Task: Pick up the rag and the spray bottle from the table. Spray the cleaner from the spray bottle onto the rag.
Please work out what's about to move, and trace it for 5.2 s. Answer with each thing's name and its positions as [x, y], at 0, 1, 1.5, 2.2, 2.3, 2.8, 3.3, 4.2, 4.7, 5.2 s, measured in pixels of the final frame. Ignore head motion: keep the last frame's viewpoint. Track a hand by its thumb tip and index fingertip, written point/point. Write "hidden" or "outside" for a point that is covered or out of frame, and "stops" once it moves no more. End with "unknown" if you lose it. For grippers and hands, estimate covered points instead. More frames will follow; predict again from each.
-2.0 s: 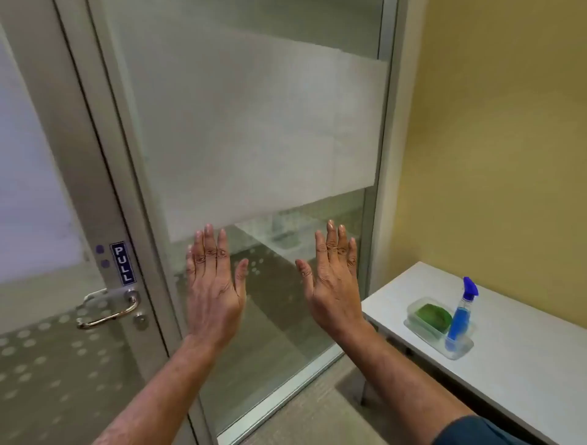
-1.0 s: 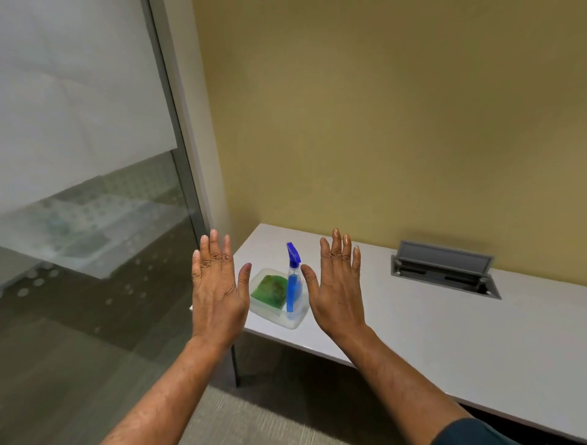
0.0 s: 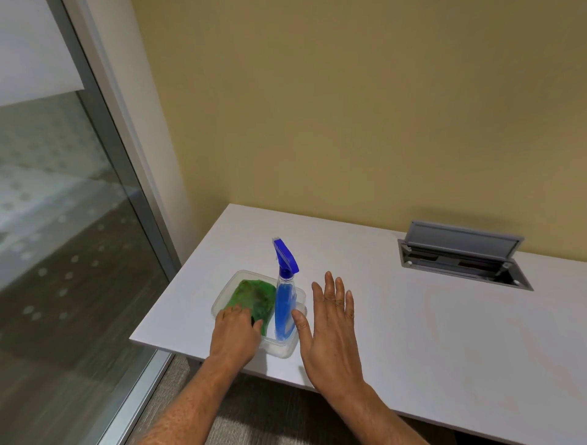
green rag: [251, 304] [252, 292] [243, 269] [230, 267] [228, 271] [224, 273] [223, 269] [211, 248] [200, 236] [188, 236]
blue spray bottle: [285, 295] [285, 295] [285, 295] [285, 295] [285, 295] [285, 295] [281, 291] [265, 290] [264, 291] [265, 284]
left hand: [260, 317]/[250, 314] [255, 302]/[249, 298] [251, 291]/[240, 275] [216, 281]/[194, 270] [224, 286]/[218, 278] [212, 270]/[207, 258] [211, 264]/[213, 255] [206, 246]/[205, 232] [188, 236]/[186, 224] [171, 239]/[173, 228]
right hand: [300, 309]/[317, 275] [275, 317]/[272, 310] [236, 284]/[246, 275] [239, 270]/[245, 266] [237, 271]/[241, 271] [277, 272]/[309, 258] [262, 259]/[268, 249] [233, 268]/[238, 269] [236, 271]/[240, 271] [242, 262]/[246, 258]

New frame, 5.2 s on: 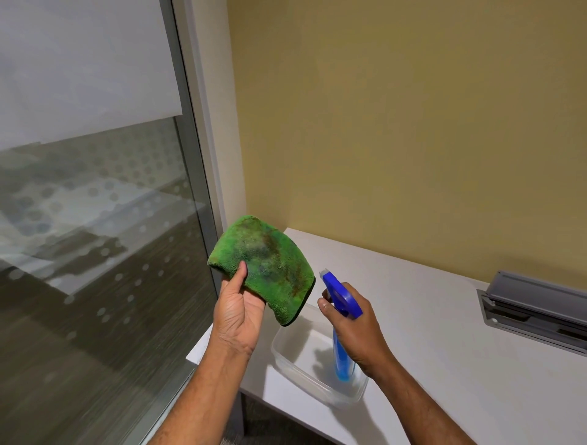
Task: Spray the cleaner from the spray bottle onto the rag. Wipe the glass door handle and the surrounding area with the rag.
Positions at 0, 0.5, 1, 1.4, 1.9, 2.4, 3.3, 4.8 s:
green rag: [264, 264] [259, 255] [270, 265] [277, 271] [283, 274] [210, 295] hidden hidden
left hand: [249, 266]/[249, 253] [243, 258]/[248, 247] [255, 269]/[256, 255] [266, 272]/[264, 258] [276, 275]/[272, 255] [180, 269]/[200, 249] unknown
right hand: [320, 301]/[324, 297] [317, 309]/[322, 302] [333, 301]/[336, 292] [337, 307]/[347, 296] [322, 313]/[325, 304] [195, 305]/[259, 229] unknown

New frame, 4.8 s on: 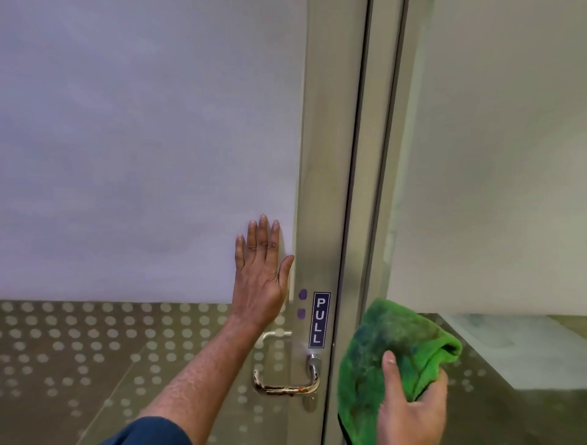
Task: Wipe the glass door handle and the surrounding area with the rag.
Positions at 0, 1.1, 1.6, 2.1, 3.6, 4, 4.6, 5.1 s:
green rag: [390, 362] [306, 317] [305, 350] [308, 369] [298, 387] [293, 380] [305, 389] [306, 385]
left hand: [285, 256]/[270, 223] [274, 248]/[266, 222] [275, 249]/[266, 221] [278, 248]/[268, 220] [281, 250]/[267, 222] stops
right hand: [388, 352]/[413, 350] [295, 349]/[297, 318] [304, 358]/[290, 349] [302, 391]/[304, 370] [266, 427]/[266, 424] [257, 399]/[253, 389] [246, 400]/[269, 373] [256, 409]/[271, 386]

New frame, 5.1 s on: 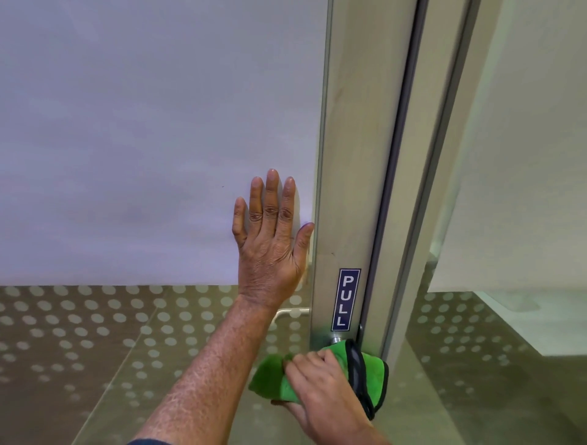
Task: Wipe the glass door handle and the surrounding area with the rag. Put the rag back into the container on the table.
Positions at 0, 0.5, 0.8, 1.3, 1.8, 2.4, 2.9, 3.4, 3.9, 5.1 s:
green rag: [330, 376] [321, 373] [325, 379] [299, 429] [374, 416] outside outside outside hidden hidden
left hand: [301, 217]/[279, 177] [301, 218]/[279, 177] [302, 221]/[281, 179] [307, 234]/[298, 187] [378, 406]/[394, 400] outside/[334, 409] outside outside unknown
right hand: [273, 407]/[288, 376] [312, 386]/[324, 352] [320, 368]/[351, 353] [322, 397]/[319, 383] [371, 398]/[353, 365] outside/[456, 431] outside unknown

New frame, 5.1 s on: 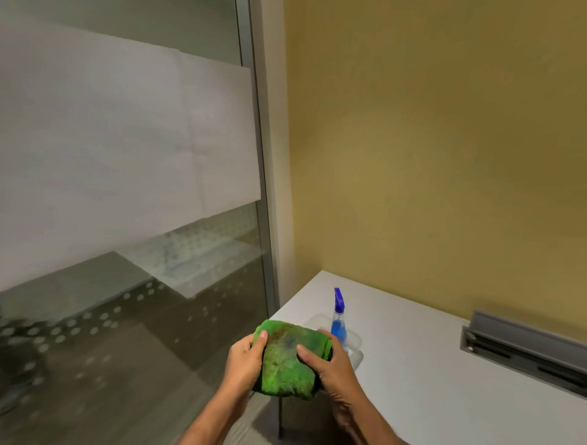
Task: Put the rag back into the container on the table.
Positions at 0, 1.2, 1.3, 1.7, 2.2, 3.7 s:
green rag: [290, 359] [319, 330] [320, 331] [317, 326] [318, 314] [324, 331]
blue spray bottle: [338, 324] [338, 324] [338, 324] [338, 324] [338, 324] [360, 334]
left hand: [264, 335]/[276, 347] [307, 328]/[311, 328] [306, 328]/[308, 329] [302, 327]/[306, 328] [306, 322]/[307, 320] [323, 336]/[331, 332]
right hand: [293, 347]/[312, 332] [316, 322]/[332, 319] [317, 323]/[333, 320] [317, 317]/[330, 316] [320, 311]/[333, 305] [348, 327]/[365, 337]

